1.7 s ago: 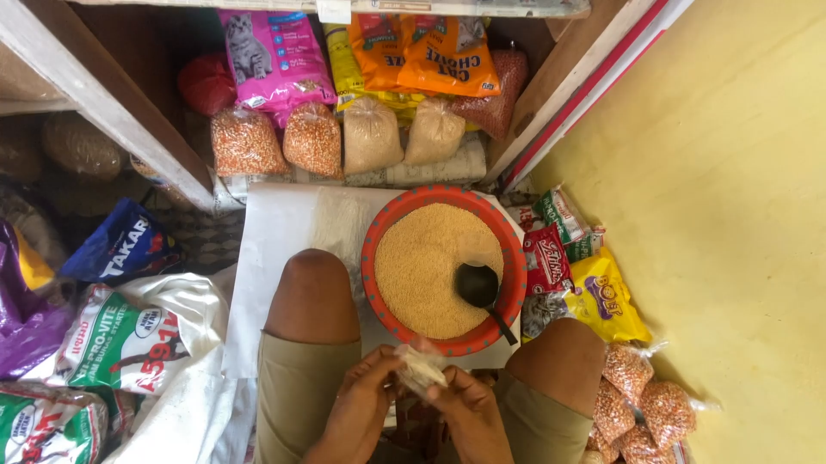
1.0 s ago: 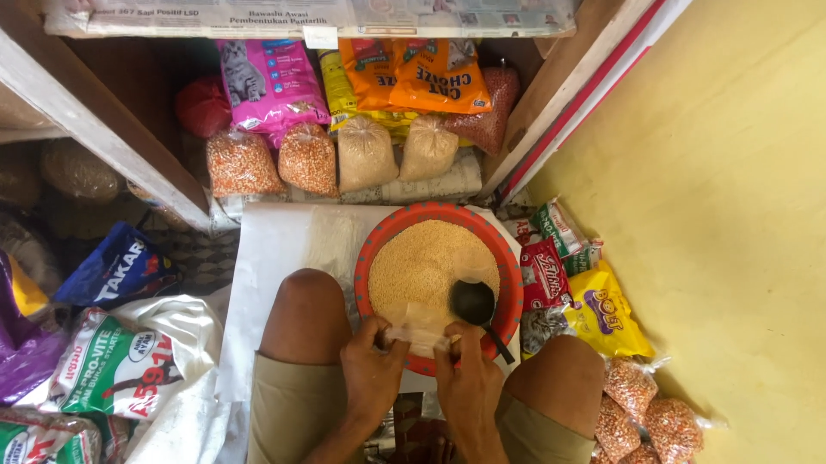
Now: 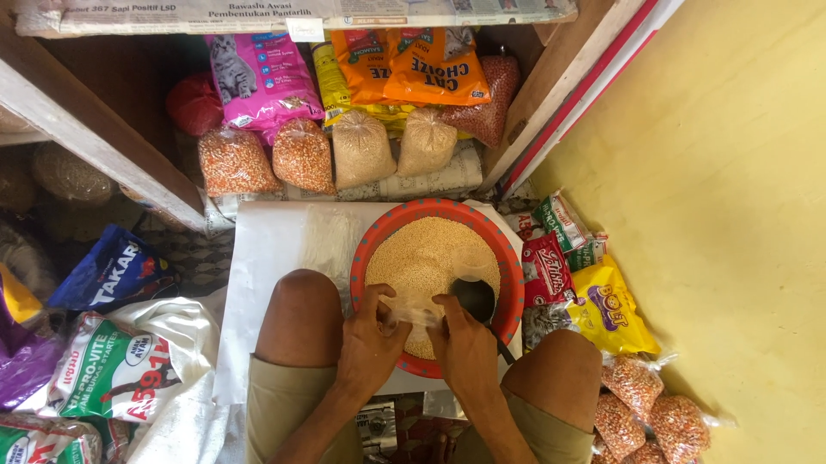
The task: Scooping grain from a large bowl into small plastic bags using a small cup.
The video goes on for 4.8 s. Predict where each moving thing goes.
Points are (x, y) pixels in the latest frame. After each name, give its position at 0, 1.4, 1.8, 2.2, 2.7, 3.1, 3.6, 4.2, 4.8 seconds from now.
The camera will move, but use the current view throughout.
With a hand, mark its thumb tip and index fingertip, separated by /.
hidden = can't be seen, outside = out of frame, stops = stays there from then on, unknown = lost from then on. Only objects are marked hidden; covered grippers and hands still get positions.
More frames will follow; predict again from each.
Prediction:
small clear plastic bag: (412, 309) (407, 256) (398, 254) stops
small clear plastic cup: (472, 263) (476, 263) (461, 290) (421, 313) (416, 309) (418, 309) (418, 309) (454, 306) (446, 305)
black ladle: (475, 300) (475, 300) (475, 300) (475, 300) (470, 302) (479, 280) (461, 296) (476, 292) (459, 290)
left hand: (401, 327)/(393, 294) (410, 269)/(401, 243) (394, 284)/(388, 253) (412, 299)/(430, 311) (397, 286)/(419, 306) (401, 289)/(421, 307) (401, 291)/(418, 301) (433, 292)/(450, 296) (426, 290)/(447, 306)
right hand: (433, 330)/(438, 300) (479, 282)/(483, 276) (465, 310)/(467, 296) (429, 349)/(442, 317) (492, 326)/(500, 332) (505, 301)/(512, 288) (480, 314)/(481, 315) (496, 321)/(507, 311) (486, 324)/(495, 307)

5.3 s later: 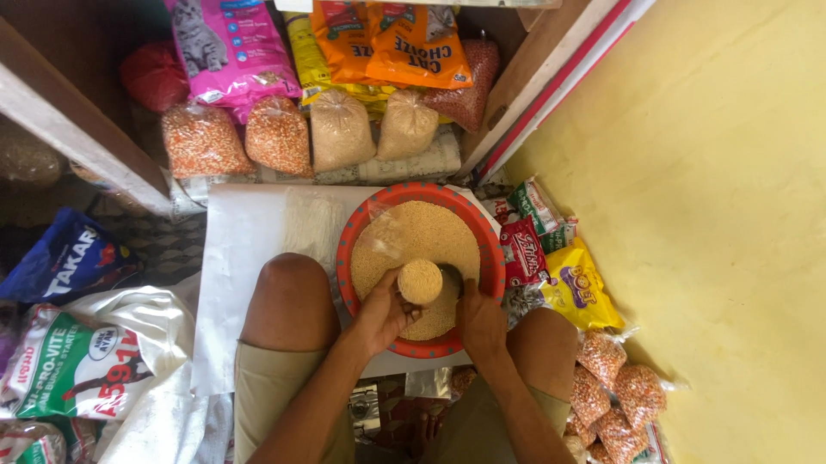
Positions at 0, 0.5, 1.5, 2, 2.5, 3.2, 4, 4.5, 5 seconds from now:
small clear plastic cup: (419, 282) (426, 283) (431, 285) stops
black ladle: (449, 280) (476, 273) (466, 269) (469, 270) (468, 268) (440, 279) (469, 268) (469, 261) (469, 269)
left hand: (400, 263)/(416, 279) (406, 270)/(418, 280) (410, 276)/(426, 286) (412, 278)/(427, 289) (414, 277)/(430, 289) (415, 278)/(433, 287) (411, 276)/(427, 287) (411, 277)/(429, 287) (410, 266)/(427, 290)
right hand: (466, 302)/(468, 290) (497, 300)/(497, 295) (482, 306)/(491, 287) (482, 306)/(491, 284) (481, 301)/(489, 283) (463, 315)/(466, 293) (482, 301)/(490, 287) (483, 292)/(488, 279) (445, 306)/(450, 266)

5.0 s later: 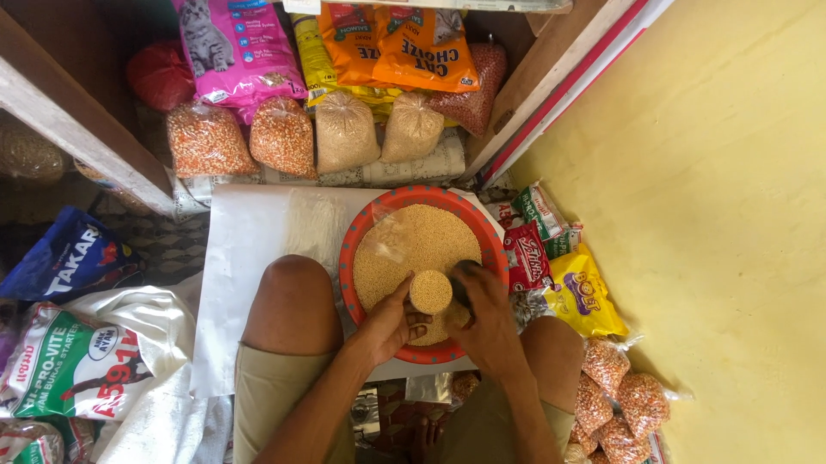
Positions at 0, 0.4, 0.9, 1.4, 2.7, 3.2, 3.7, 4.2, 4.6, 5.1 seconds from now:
small clear plastic bag: (388, 236) (388, 236) (395, 226) (407, 229) (428, 264) (424, 260) (407, 246) (399, 232) (396, 229) (405, 232)
small clear plastic cup: (430, 293) (447, 290) (449, 292) (442, 295) (444, 289) (445, 276) (426, 247) (427, 221) (457, 277) (428, 305)
left hand: (411, 270)/(428, 294) (411, 285)/(418, 286) (381, 251)/(383, 231) (394, 240)/(397, 233) (428, 274)/(425, 275) (423, 266)/(423, 264) (410, 247)/(417, 246) (401, 211)/(400, 209) (392, 217)/(383, 206) (411, 277)/(430, 299)
right hand: (446, 311)/(452, 270) (433, 314)/(450, 269) (437, 313)/(458, 268) (431, 318)/(453, 269) (426, 303)/(453, 268) (427, 296)/(448, 250) (407, 276)/(421, 219) (411, 235)/(437, 209) (437, 288)/(461, 256) (406, 335)/(434, 283)

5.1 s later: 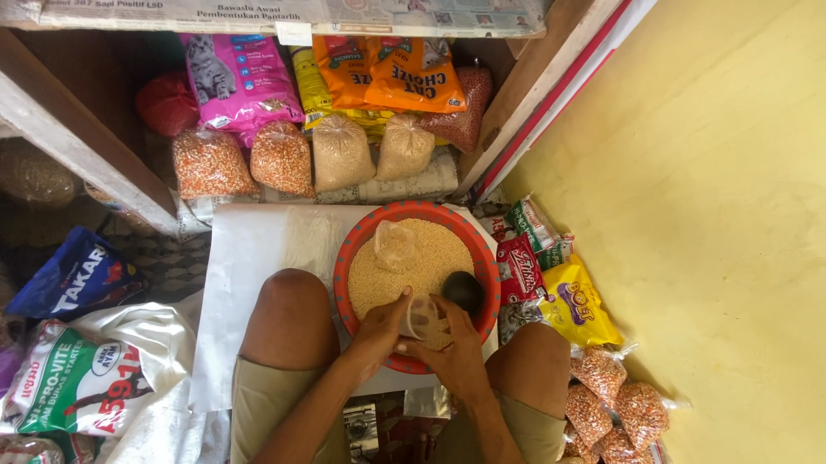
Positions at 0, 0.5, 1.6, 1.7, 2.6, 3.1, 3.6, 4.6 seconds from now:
small clear plastic cup: (426, 320) (398, 300) (408, 299) (418, 299) (421, 298) (419, 297) (431, 302) (430, 303)
black ladle: (462, 293) (463, 292) (463, 289) (469, 287) (460, 276) (457, 304) (449, 296) (464, 291)
left hand: (408, 292)/(428, 314) (384, 280)/(403, 291) (387, 281)/(408, 295) (398, 281)/(415, 294) (400, 280)/(414, 300) (399, 284)/(412, 298) (409, 292)/(425, 303) (409, 294)/(427, 305)
right hand: (405, 350)/(432, 297) (464, 326)/(477, 321) (487, 317)/(486, 319) (494, 315)/(492, 319) (482, 309)/(483, 287) (481, 323)/(480, 327) (474, 327)/(477, 312) (479, 326)/(490, 305)

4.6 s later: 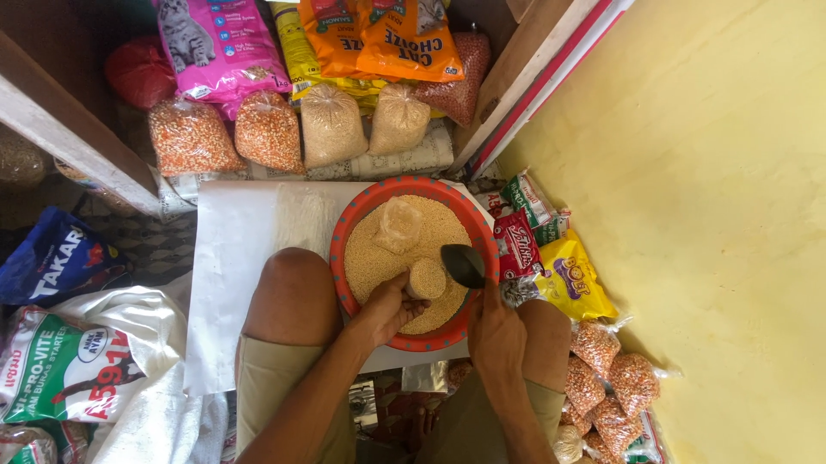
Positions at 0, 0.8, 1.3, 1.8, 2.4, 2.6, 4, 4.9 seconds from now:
small clear plastic bag: (399, 224) (399, 224) (399, 224) (399, 224) (399, 224) (399, 224) (390, 223) (395, 242)
small clear plastic cup: (427, 280) (428, 280) (427, 280) (427, 279) (424, 279) (425, 280) (435, 265) (417, 243)
black ladle: (463, 267) (441, 276) (437, 268) (438, 275) (458, 257) (445, 271) (446, 283) (446, 283)
left hand: (406, 271)/(424, 282) (407, 270)/(424, 280) (409, 273)/(428, 280) (403, 270)/(422, 280) (404, 271)/(422, 282) (402, 270)/(419, 281) (404, 233)/(373, 208) (405, 239)/(410, 233)
right hand: (478, 301)/(489, 280) (465, 313)/(466, 289) (456, 304)/(459, 285) (462, 313)/(467, 289) (471, 295)/(478, 278) (467, 311)/(469, 279) (419, 288)/(441, 247) (402, 266)/(415, 221)

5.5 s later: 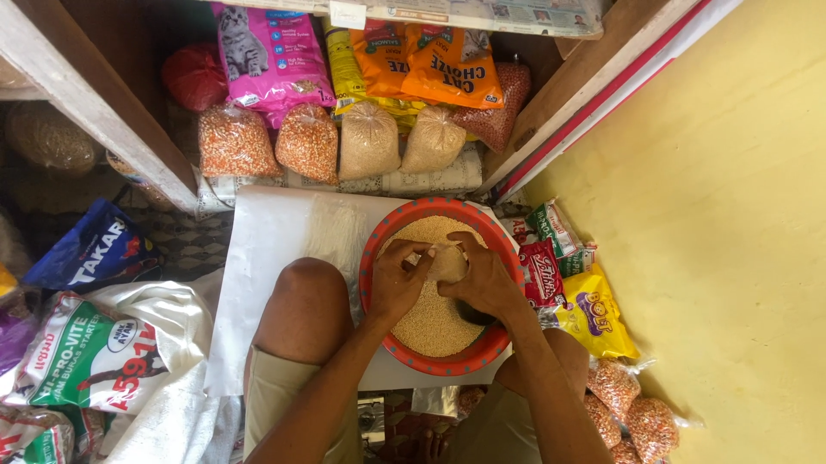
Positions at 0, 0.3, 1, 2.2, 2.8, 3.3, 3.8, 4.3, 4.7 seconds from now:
small clear plastic cup: (448, 264) (446, 258) (466, 239) (423, 302) (423, 303) (435, 301) (454, 305) (452, 306) (444, 301)
black ladle: (474, 312) (474, 312) (474, 312) (475, 309) (463, 298) (485, 301) (477, 299) (489, 292) (469, 312)
left hand: (430, 253)/(431, 247) (427, 250)/(429, 244) (417, 238)/(416, 232) (418, 270)/(423, 290) (408, 273)/(420, 293) (426, 282)/(431, 290) (440, 288)/(446, 293) (435, 287)/(446, 301) (430, 282)/(441, 296)
right hand: (434, 288)/(450, 241) (437, 283)/(449, 241) (452, 259)/(470, 217) (487, 326)/(502, 320) (485, 323)/(483, 300) (511, 318)/(507, 336) (503, 322)/(503, 312) (505, 317)/(509, 303) (491, 330)/(495, 336)

